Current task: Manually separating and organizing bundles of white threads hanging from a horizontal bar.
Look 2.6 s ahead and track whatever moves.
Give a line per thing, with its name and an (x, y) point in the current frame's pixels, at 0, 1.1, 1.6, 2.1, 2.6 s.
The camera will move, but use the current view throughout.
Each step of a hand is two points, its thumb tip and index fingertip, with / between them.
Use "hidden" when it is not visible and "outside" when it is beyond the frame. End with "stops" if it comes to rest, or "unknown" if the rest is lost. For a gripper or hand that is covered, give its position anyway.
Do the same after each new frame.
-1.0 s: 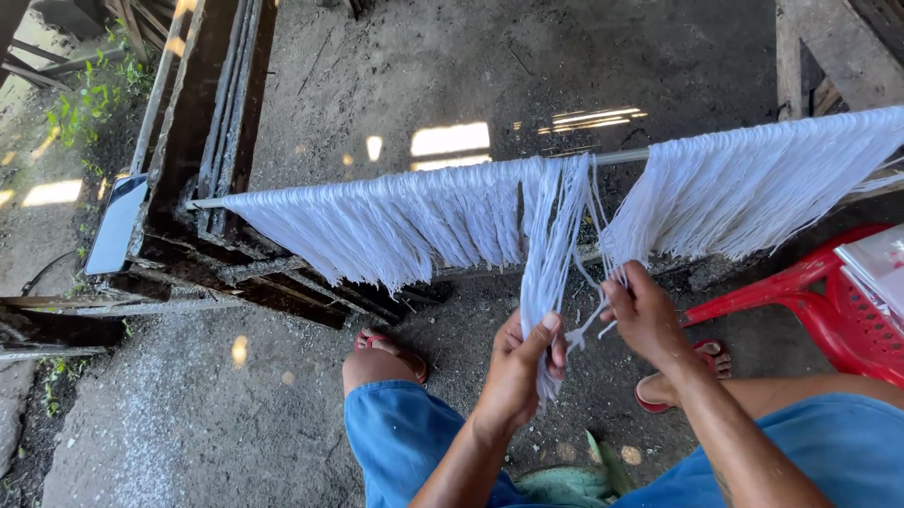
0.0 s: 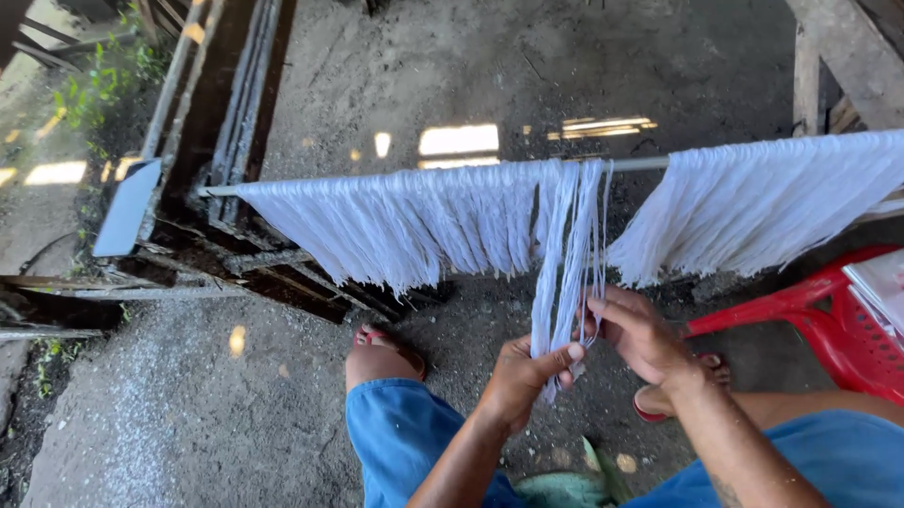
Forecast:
left hand: (579, 351)/(577, 346) (549, 334)/(548, 331) (575, 344)/(575, 352) (533, 317)/(537, 329) (558, 328)/(551, 336)
right hand: (592, 303)/(576, 308) (605, 305)/(578, 308) (575, 317)/(568, 319) (589, 322)/(588, 332) (593, 330)/(586, 316)

